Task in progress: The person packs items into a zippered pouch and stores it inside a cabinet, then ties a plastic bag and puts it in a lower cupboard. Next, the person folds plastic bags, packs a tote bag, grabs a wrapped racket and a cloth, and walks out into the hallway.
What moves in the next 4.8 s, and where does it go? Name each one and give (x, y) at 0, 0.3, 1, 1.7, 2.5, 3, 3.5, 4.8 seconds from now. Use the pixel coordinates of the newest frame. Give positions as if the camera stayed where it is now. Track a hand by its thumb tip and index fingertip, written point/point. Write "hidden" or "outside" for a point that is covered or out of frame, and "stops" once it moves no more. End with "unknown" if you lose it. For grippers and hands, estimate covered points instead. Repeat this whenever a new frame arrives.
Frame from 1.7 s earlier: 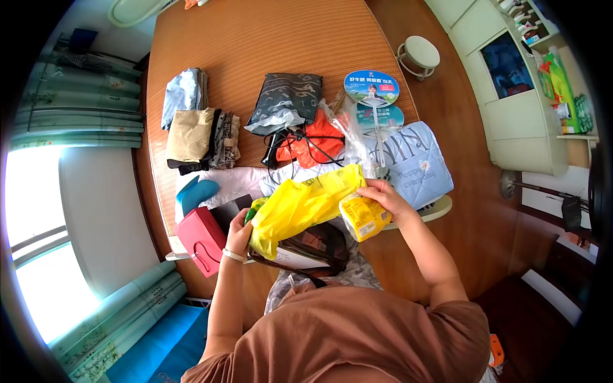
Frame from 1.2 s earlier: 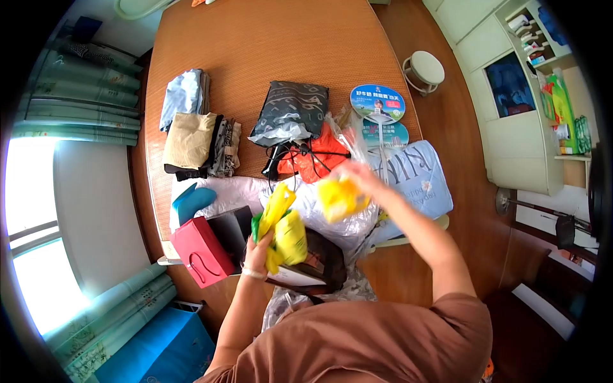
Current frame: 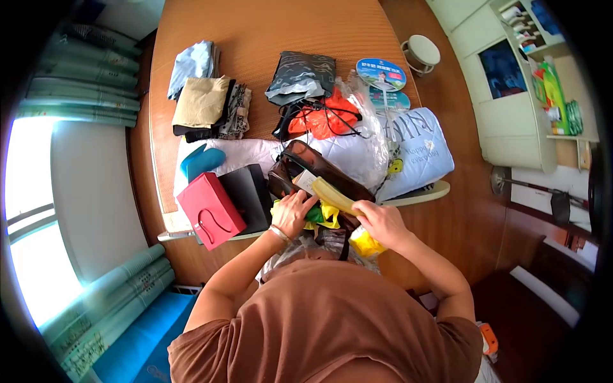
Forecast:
yellow plastic bag with green print: (318, 214) (299, 241) (285, 251) (292, 247) (291, 242) (274, 217) (274, 211) (287, 194)
small yellow packet: (367, 241) (359, 252) (339, 269) (343, 240) (354, 235) (351, 208) (313, 206) hidden
translucent brown zippered pouch: (316, 184) (306, 197) (315, 197) (309, 196) (296, 196) (305, 202) stops
flat yellowish comb: (336, 196) (319, 212) (312, 211) hidden hidden hidden hidden hidden
left hand: (304, 211)/(318, 196) (286, 233)/(298, 223) (283, 240)/(293, 232) (284, 233)/(295, 230) (271, 229)/(283, 219) (263, 195)/(270, 190) (275, 194)/(293, 190) (293, 204)/(304, 196)
right hand: (362, 218)/(358, 207) (346, 226)/(337, 214) (310, 239)/(307, 232) (311, 234)/(312, 234) (367, 208)/(362, 211) (354, 212)/(357, 204) (301, 235)/(293, 218) (309, 216)/(310, 202)

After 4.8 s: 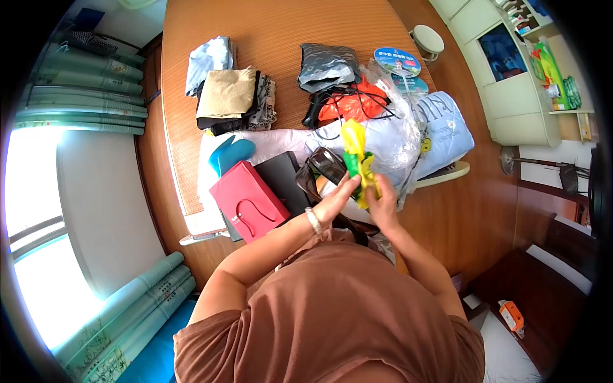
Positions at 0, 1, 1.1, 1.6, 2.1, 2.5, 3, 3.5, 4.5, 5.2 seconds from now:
yellow plastic bag with green print: (358, 162) (317, 189) (320, 188) (333, 182) (337, 185) (340, 188) (339, 176) (339, 176) hidden hidden
translucent brown zippered pouch: (332, 185) (352, 190) (352, 189) (359, 187) (347, 187) (354, 189) (348, 186) (354, 189) (345, 188) (340, 187)
left hand: (355, 177)/(358, 172) (328, 175)/(342, 157) (325, 173)/(337, 155) (321, 170)/(313, 160) (324, 173)/(322, 170) (326, 204)/(332, 182) (320, 199)/(328, 180) (328, 186)/(324, 179) (323, 183)/(321, 173) (303, 159)/(306, 155)
right hand: (367, 189)/(369, 175) (315, 193)/(316, 190) (311, 189)/(314, 187) (336, 197)/(349, 175) (339, 212)/(343, 192) (363, 203)/(366, 189) (363, 189)/(363, 164) (367, 193)/(367, 170) (351, 199)/(342, 182) (339, 210)/(328, 187)

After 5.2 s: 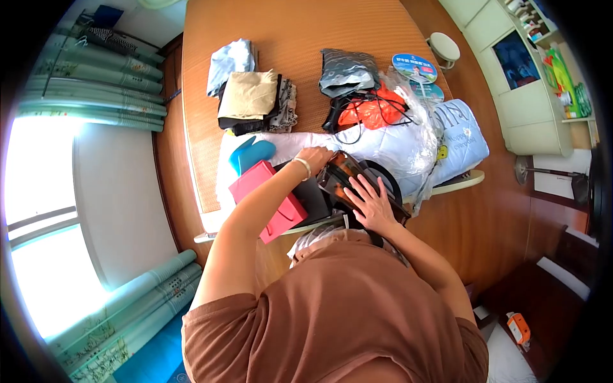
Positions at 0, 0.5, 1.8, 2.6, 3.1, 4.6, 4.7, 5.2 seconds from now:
translucent brown zippered pouch: (359, 190) (360, 190) (359, 191) (400, 219) (474, 306) (505, 334) (504, 337) (488, 351)
light gray cloth: hidden hidden hidden (450, 357) (450, 357) (450, 357) (449, 357) (464, 360)
left hand: (323, 161)/(327, 157) (320, 167)/(320, 167) (391, 235)/(389, 231) (392, 251)/(387, 245) (452, 323)/(470, 309) (517, 324)/(518, 324) (514, 327)/(516, 328) (493, 344)/(495, 345)
right hand: (357, 212)/(348, 189) (353, 208)/(339, 186) (406, 209)/(405, 208) (426, 229)/(421, 224) (459, 320)/(457, 315) (459, 348)/(467, 352) (459, 352)/(467, 353) (475, 372)/(476, 370)

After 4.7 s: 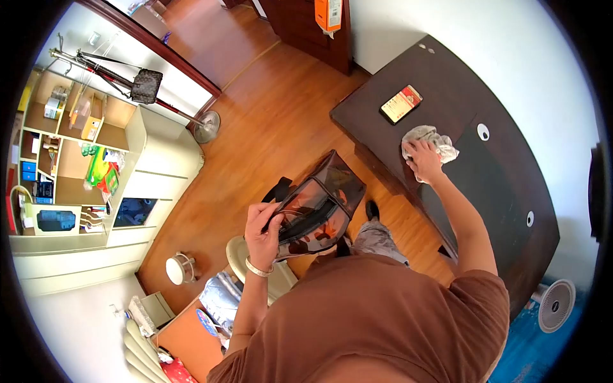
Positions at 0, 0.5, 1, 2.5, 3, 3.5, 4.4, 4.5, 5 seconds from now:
translucent brown zippered pouch: (312, 209) (367, 175) (377, 180) (377, 180) (364, 177) (362, 170) (324, 152) (309, 143) (290, 171)
light gray cloth: (430, 147) (419, 150) (403, 154) (412, 151) (408, 149) (411, 143) (393, 153) (387, 161) (484, 132)
left hand: (280, 216)/(279, 206) (348, 184)/(348, 172) (382, 179)/(382, 168) (385, 184)/(381, 170) (373, 179)/(359, 165) (344, 174)/(342, 180) (243, 144)/(265, 130) (220, 146)/(239, 129) (225, 160)/(242, 155)
right hand: (410, 162)/(406, 143) (428, 130)/(423, 121) (423, 186)/(411, 166) (412, 184)/(401, 168) (396, 183)/(383, 164) (411, 138)/(399, 138) (374, 158)/(359, 167) (382, 162)/(368, 173) (499, 87)/(492, 99)

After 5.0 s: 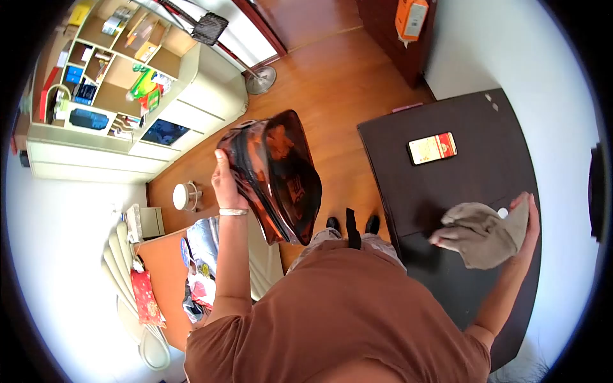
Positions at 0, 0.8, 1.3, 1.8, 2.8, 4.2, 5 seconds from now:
translucent brown zippered pouch: (271, 178) (286, 209) (250, 244) (267, 283) (237, 299) (175, 311) (179, 306)
light gray cloth: (482, 234) (445, 226) stops
left hand: (217, 150)/(237, 148) (250, 179)/(263, 183) (217, 219)/(224, 217) (251, 297)/(255, 296) (243, 295)/(235, 285) (129, 303)/(134, 305) (103, 306)/(108, 312)
right hand: (529, 197)/(514, 205) (325, 215)/(321, 200) (259, 237)/(252, 234) (268, 269)/(267, 262) (239, 278)/(238, 272) (244, 268)/(241, 266) (203, 283)/(198, 290)

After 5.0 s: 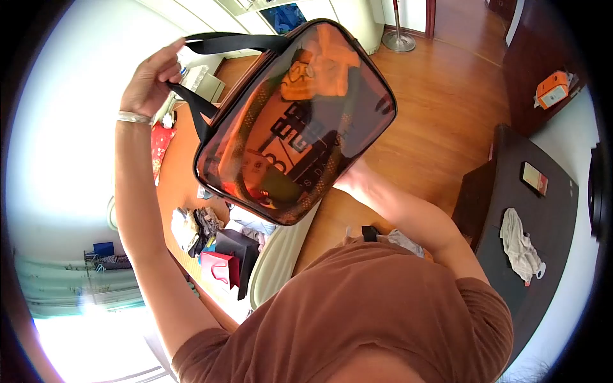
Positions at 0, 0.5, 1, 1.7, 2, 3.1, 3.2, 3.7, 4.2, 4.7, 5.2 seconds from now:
translucent brown zippered pouch: (297, 123) (333, 118) (394, 109) (382, 60) (365, 35) outside outside outside outside stops
left hand: (173, 39)/(169, 52) (233, 42)/(225, 52) (390, 38)/(379, 46) (367, 11)/(376, 17) outside outside outside outside outside outside outside
right hand: (338, 126)/(317, 132) (366, 121)/(348, 122) (450, 121)/(434, 119) (401, 101)/(403, 89) (382, 63)/(390, 55) outside outside outside outside (398, 37)/(399, 40) (413, 77)/(411, 81)

